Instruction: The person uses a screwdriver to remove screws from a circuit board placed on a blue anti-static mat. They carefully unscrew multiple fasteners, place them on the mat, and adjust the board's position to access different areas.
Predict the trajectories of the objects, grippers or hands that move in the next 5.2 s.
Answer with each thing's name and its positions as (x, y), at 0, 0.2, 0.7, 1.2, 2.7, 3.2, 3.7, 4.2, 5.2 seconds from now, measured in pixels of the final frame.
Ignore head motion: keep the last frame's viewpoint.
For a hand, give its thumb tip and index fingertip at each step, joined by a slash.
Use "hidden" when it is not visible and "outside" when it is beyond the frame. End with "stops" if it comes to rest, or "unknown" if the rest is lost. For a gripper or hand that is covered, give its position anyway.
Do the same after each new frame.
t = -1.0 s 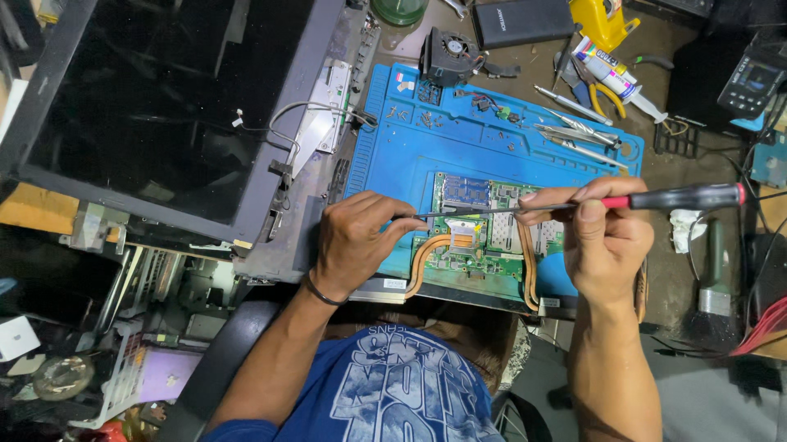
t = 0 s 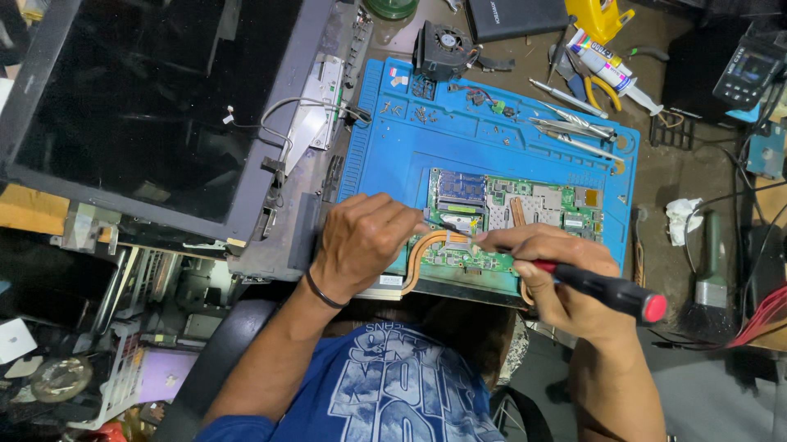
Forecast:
long screwdriver with black and red handle: (548, 266) (584, 254) (622, 257) (647, 264) (633, 253) (576, 229) (579, 202) (585, 213) (592, 204)
left hand: (433, 222)/(408, 224) (401, 195)/(384, 200) (389, 150)/(390, 137) (380, 151)/(377, 142) (380, 184)/(380, 147) (477, 218)/(478, 196) (527, 218)/(524, 215) (547, 235)/(535, 209) (555, 218)/(559, 217)
right hand: (521, 263)/(516, 269) (554, 251)/(548, 249) (593, 251)/(596, 242) (620, 257)/(620, 252) (608, 247)/(611, 241) (541, 234)/(540, 226) (537, 221)/(557, 187) (582, 223)/(640, 199) (611, 232)/(615, 160)

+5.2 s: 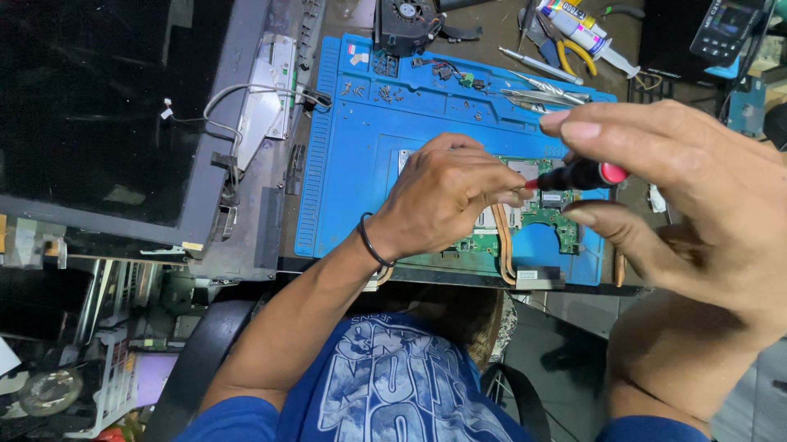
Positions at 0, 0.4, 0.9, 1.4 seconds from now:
long screwdriver with black and red handle: (550, 180) (575, 170) (535, 181) (520, 186)
left hand: (520, 196)/(526, 195) (527, 200)/(510, 188) (514, 199)/(507, 190) (451, 219)/(448, 190)
right hand: (572, 209)/(570, 130) (535, 181)/(596, 148) (538, 193)/(566, 155) (476, 202)/(479, 188)

